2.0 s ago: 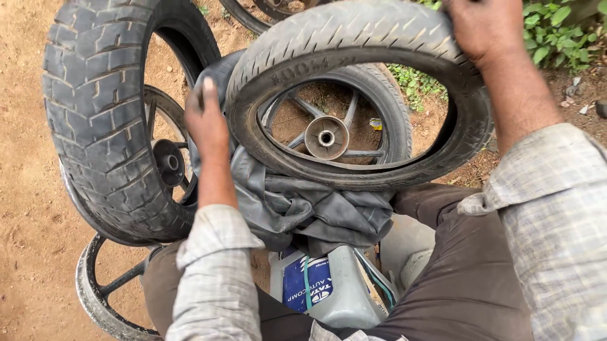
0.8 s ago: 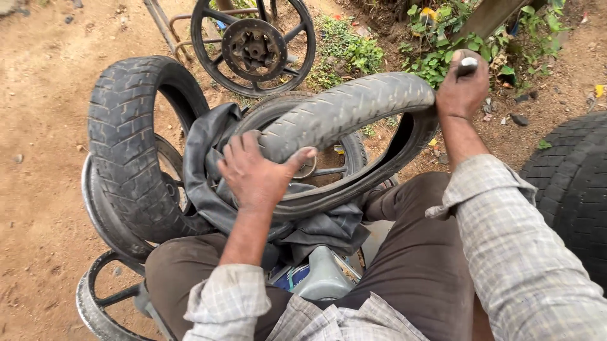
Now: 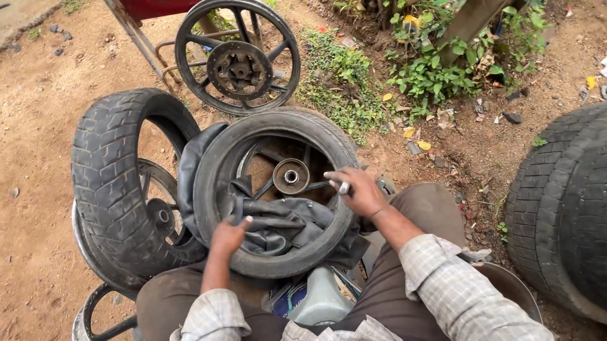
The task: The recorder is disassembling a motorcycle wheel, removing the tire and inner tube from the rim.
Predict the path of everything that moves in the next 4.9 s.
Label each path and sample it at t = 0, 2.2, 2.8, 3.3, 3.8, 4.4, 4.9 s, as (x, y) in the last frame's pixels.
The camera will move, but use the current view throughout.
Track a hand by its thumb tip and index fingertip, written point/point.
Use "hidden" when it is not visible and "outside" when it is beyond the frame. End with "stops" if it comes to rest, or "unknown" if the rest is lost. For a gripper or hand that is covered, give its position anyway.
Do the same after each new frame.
narrow worn motorcycle tire: (277, 192) hidden (267, 181) (265, 177) (257, 162) (262, 166) (269, 177)
steel tire lever: (342, 188) hidden (246, 222) (236, 207) (243, 205) (238, 206) (230, 205)
frayed brown burlap rag: hidden (354, 77) outside (358, 21) (262, 106) (290, 128) (335, 205)
right hand: (334, 182)/(328, 172) (369, 75)/(375, 73) outside (367, 8)/outside (263, 101)/(266, 89) (296, 135)/(291, 129) (337, 226)/(336, 218)

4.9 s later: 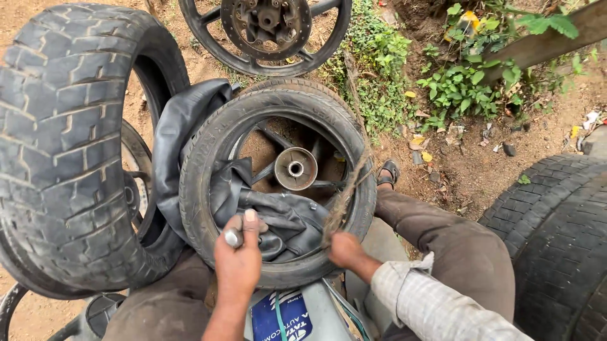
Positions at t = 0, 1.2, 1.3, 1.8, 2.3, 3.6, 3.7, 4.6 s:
narrow worn motorcycle tire: (277, 187) (278, 166) (277, 170) (273, 173) (266, 176) (282, 214) stops
steel tire lever: (234, 238) (145, 229) (147, 230) (161, 223) (160, 222) (319, 182) (337, 178) (463, 145)
frayed brown burlap rag: (335, 223) (264, 237) (294, 230) (287, 222) (259, 117) hidden hidden (398, 138)
left hand: (250, 217)/(259, 229) (162, 186)/(182, 188) (164, 188)/(183, 190) (174, 187)/(183, 207) (171, 184)/(179, 198) (337, 179)/(329, 188) (349, 175)/(341, 170) (360, 283)/(322, 257)
right hand: (333, 248)/(332, 237) (255, 257)/(267, 249) (293, 254)/(301, 246) (278, 255)/(285, 248) (246, 119)/(253, 112) unknown

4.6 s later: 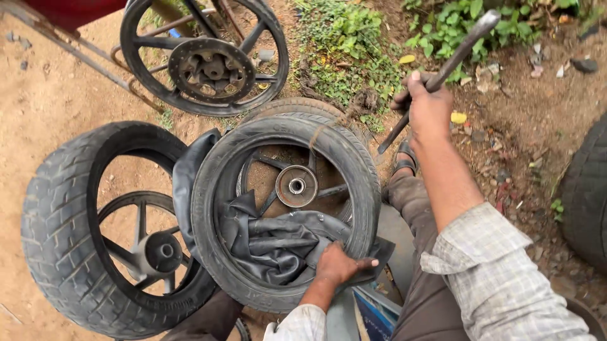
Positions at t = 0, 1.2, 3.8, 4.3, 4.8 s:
narrow worn motorcycle tire: (285, 211) (279, 198) hidden (259, 190) (220, 209)
steel tire lever: (436, 83) (411, 84) hidden (250, 212) (188, 243)
frayed brown burlap rag: (358, 104) hidden (339, 70) (336, 40) (218, 123)
left hand: (373, 263)/(336, 243) (191, 214)/(178, 226) unknown
right hand: (413, 72)/(407, 79) (395, 71)/(395, 77) (355, 85)/(350, 72) (356, 19)/(361, 5) (216, 111)/(215, 98)

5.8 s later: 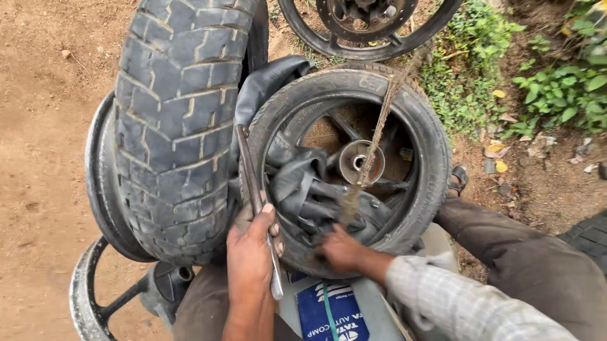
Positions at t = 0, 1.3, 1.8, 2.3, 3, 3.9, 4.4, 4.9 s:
narrow worn motorcycle tire: (346, 172) (338, 210) (319, 197) (308, 189) (576, 136) outside outside outside
steel tire lever: (259, 210) (352, 231) (455, 193) (506, 174) (591, 187) (585, 185) (565, 178) (565, 179)
frayed brown burlap rag: (343, 218) (457, 83) stops
crumpled black inner tubes: (308, 189) (308, 189) (308, 189) (308, 189) (308, 189) (308, 189) (288, 226) (283, 216)
left hand: (269, 206)/(270, 196) (363, 240)/(358, 236) unknown
right hand: (326, 258)/(317, 253) (399, 240)/(401, 202) (446, 186)/(448, 180) (491, 159)/(483, 156) (577, 169)/(560, 166) (571, 168)/(552, 164) (548, 161)/(524, 162) (541, 161)/(516, 163)

